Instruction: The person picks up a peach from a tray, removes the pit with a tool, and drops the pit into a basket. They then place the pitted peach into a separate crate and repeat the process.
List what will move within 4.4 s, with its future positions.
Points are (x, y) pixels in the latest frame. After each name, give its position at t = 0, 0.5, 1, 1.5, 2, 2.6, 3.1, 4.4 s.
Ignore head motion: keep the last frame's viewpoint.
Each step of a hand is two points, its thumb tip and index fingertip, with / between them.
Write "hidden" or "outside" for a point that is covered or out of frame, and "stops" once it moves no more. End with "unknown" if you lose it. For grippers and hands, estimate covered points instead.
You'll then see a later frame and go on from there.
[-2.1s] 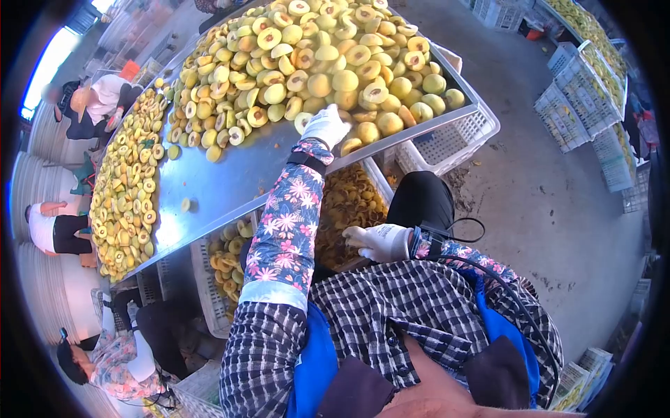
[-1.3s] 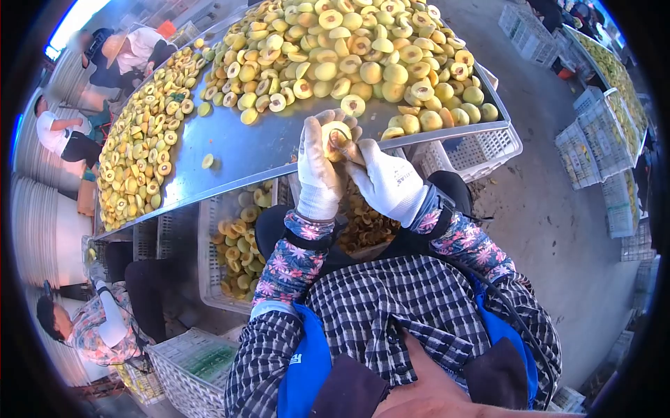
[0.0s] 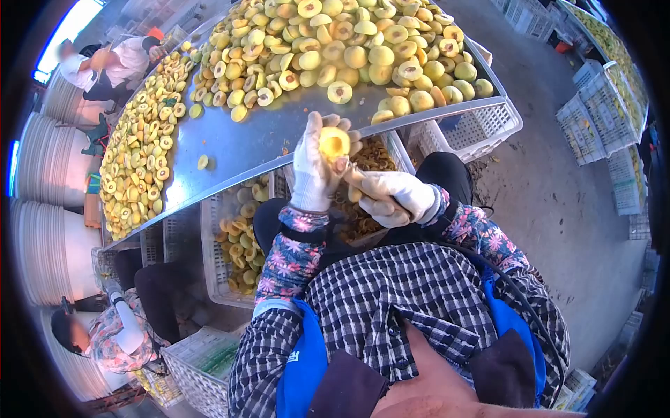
wooden-handled pitting tool: (353, 176) (367, 209) (369, 196) (352, 147) (347, 158) (348, 158) (349, 157) (347, 172)
yellow peach half: (382, 118) (382, 118) (340, 106) (327, 139) (327, 149) (327, 151) (328, 151) (333, 160)
left hand: (310, 118)/(333, 124) (336, 128)/(326, 112) (336, 106)/(338, 99) (308, 125)/(322, 118) (300, 121)/(324, 129) (299, 126)/(322, 131) (295, 128)/(318, 130) (316, 124)/(340, 139)
right hand: (363, 178)/(355, 202) (374, 225)/(367, 208) (373, 212)/(369, 194) (354, 163)/(358, 139) (351, 175)/(358, 158) (351, 176)/(360, 158) (354, 178)/(364, 163) (348, 184)/(345, 187)

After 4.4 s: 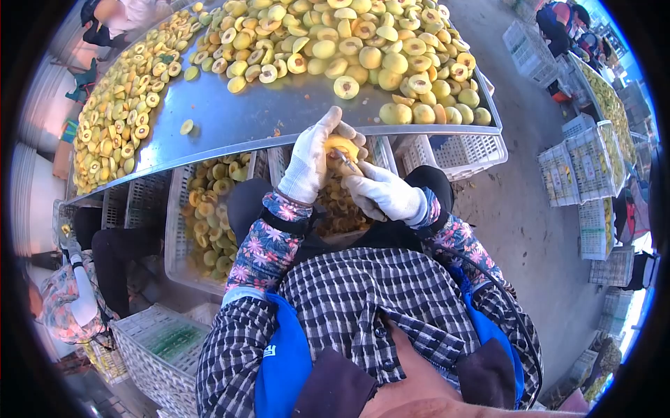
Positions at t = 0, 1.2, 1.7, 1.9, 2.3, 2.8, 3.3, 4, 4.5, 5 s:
wooden-handled pitting tool: (349, 166) (338, 206) (312, 180) (319, 187) (349, 216) (350, 219) (380, 165) (332, 146) (340, 160) (359, 222)
yellow peach half: (340, 150) (210, 170) (309, 158) (322, 163) hidden hidden hidden hidden hidden hidden
yellow peach half: hidden hidden hidden hidden hidden hidden (334, 102) (316, 126) (330, 135) (263, 146)
left hand: (330, 110)/(349, 131) (192, 141)/(210, 150) (277, 123)/(304, 141) (290, 123)/(316, 144) (225, 147)/(219, 143) (418, 113)/(392, 101) (344, 123)/(330, 73) (277, 105)/(317, 101) (303, 100)/(336, 113) (267, 142)/(265, 132)
right hand: (349, 178)/(342, 181) (342, 219)/(338, 194) (314, 193)/(307, 194) (325, 196)/(311, 203) (354, 230)/(356, 223) (355, 234)/(356, 226) (379, 185)/(370, 175) (334, 166)/(344, 141) (344, 164)/(339, 174) (358, 232)/(358, 221)

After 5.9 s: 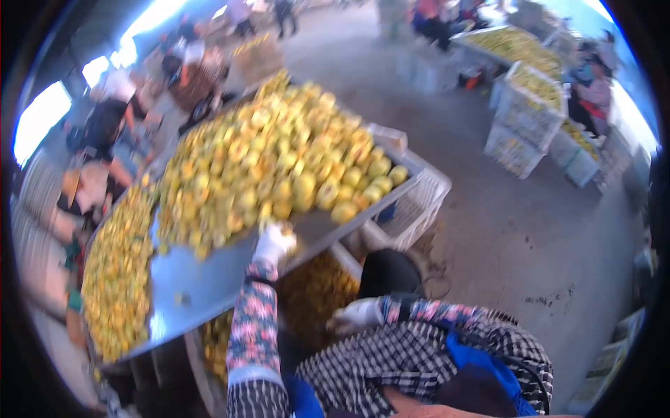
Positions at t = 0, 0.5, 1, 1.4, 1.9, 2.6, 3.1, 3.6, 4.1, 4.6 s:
wooden-handled pitting tool: (335, 325) (272, 276) (278, 285) (284, 281) (278, 288) (311, 284) (327, 283) (333, 268) (335, 271) (342, 247)
yellow peach half: (285, 232) (252, 273) (264, 281) (267, 271) (275, 274) hidden hidden hidden hidden hidden
left hand: (291, 235)/(289, 228) (225, 264)/(243, 253) (237, 267)/(260, 262) (249, 276)/(261, 262) (249, 262)/(267, 261) (214, 309)/(205, 304) (370, 199)/(369, 177) (330, 224)/(333, 211) (336, 181)/(334, 176) (378, 157)/(370, 144)
right hand: (341, 333)/(331, 323) (279, 291)/(281, 277) (284, 296)/(284, 280) (284, 289)/(289, 291) (286, 285)/(289, 306) (314, 294)/(317, 296) (327, 292)/(322, 292) (335, 277)/(328, 281) (339, 278)/(331, 285) (344, 253)/(336, 260)

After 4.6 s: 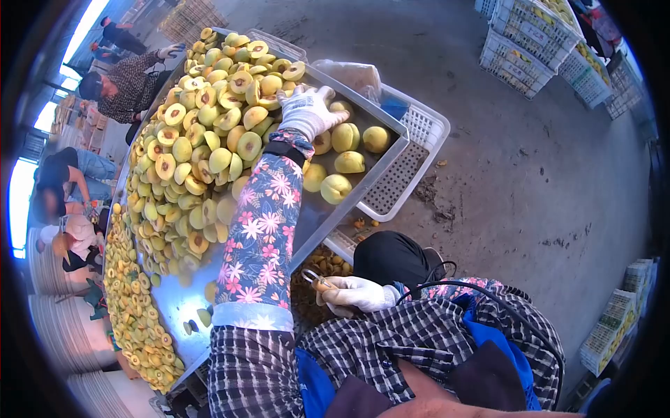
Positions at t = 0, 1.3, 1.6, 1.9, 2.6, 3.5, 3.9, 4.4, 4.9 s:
wooden-handled pitting tool: (320, 283) (320, 304) (315, 304) (319, 302) (325, 314) (270, 344) (271, 333) (275, 334) (286, 332)
yellow peach half: hidden hidden hidden hidden (234, 278) (252, 348) (252, 337) (260, 335) (266, 335)
whole yellow-green peach: (335, 189) (333, 191) (339, 161) (332, 176) stops
left hand: (346, 114)/(330, 94) (331, 211)/(332, 178) (334, 157)/(331, 135) (317, 191)/(314, 170) (215, 286)/(219, 258) (223, 346)/(240, 335) (235, 342)/(238, 321) (230, 339)/(249, 317) (233, 333)/(256, 321)
right hand: (324, 295)/(317, 301) (326, 319)/(317, 317) (322, 315)/(315, 318) (325, 311)/(320, 313) (325, 323)/(322, 318) (280, 353)/(275, 340) (280, 344)/(279, 331) (284, 341)/(282, 332) (288, 342)/(295, 329)

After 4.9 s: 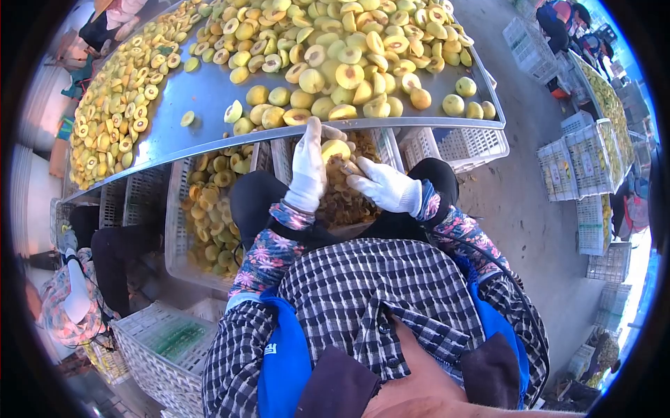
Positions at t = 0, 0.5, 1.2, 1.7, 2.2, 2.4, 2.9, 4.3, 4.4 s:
wooden-handled pitting tool: (351, 168) (350, 175) (359, 175) (378, 173) (370, 194) (371, 198) (376, 196) (367, 139) (367, 135)
yellow peach half: (335, 153) (342, 159) (355, 156) (374, 155) (219, 180) hidden hidden hidden hidden
yellow peach half: (297, 117) (297, 117) (297, 117) (297, 117) (297, 117) (297, 117) (299, 111) (339, 126) (336, 124)
left hand: (309, 119)/(334, 134) (332, 128)/(348, 146) (333, 127)/(350, 143) (351, 123)/(366, 139) (201, 158)/(213, 157) (212, 153)/(202, 147) (314, 116)/(297, 101) (343, 91)/(357, 101) (333, 90)/(350, 97)
right hand: (350, 178)/(357, 176) (349, 183)/(352, 177) (358, 183)/(364, 182) (388, 170)/(383, 197) (377, 200)/(374, 204) (377, 209)/(377, 195) (380, 207)/(380, 192) (373, 151)/(362, 155) (375, 141)/(360, 155)

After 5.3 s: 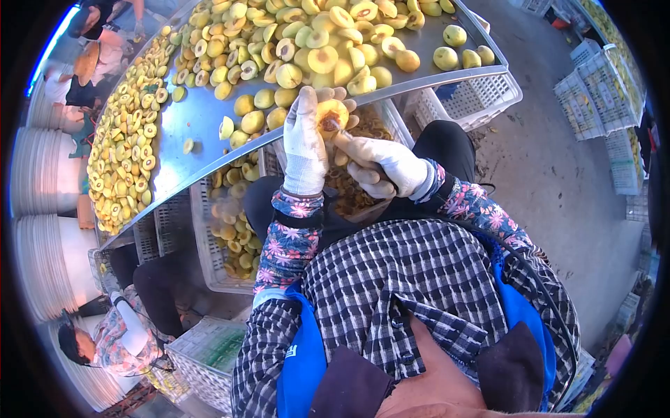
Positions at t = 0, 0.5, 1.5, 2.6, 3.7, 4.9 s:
wooden-handled pitting tool: (338, 139) (344, 143) (369, 189) (323, 120) (341, 126) (329, 135)
yellow peach half: hidden hidden hidden (302, 107) (318, 123) (320, 122)
left hand: (299, 91)/(328, 94) (312, 91)/(340, 101) (256, 137)/(245, 123) (257, 100)/(289, 82) (288, 103)/(317, 100) (282, 102)/(312, 104)

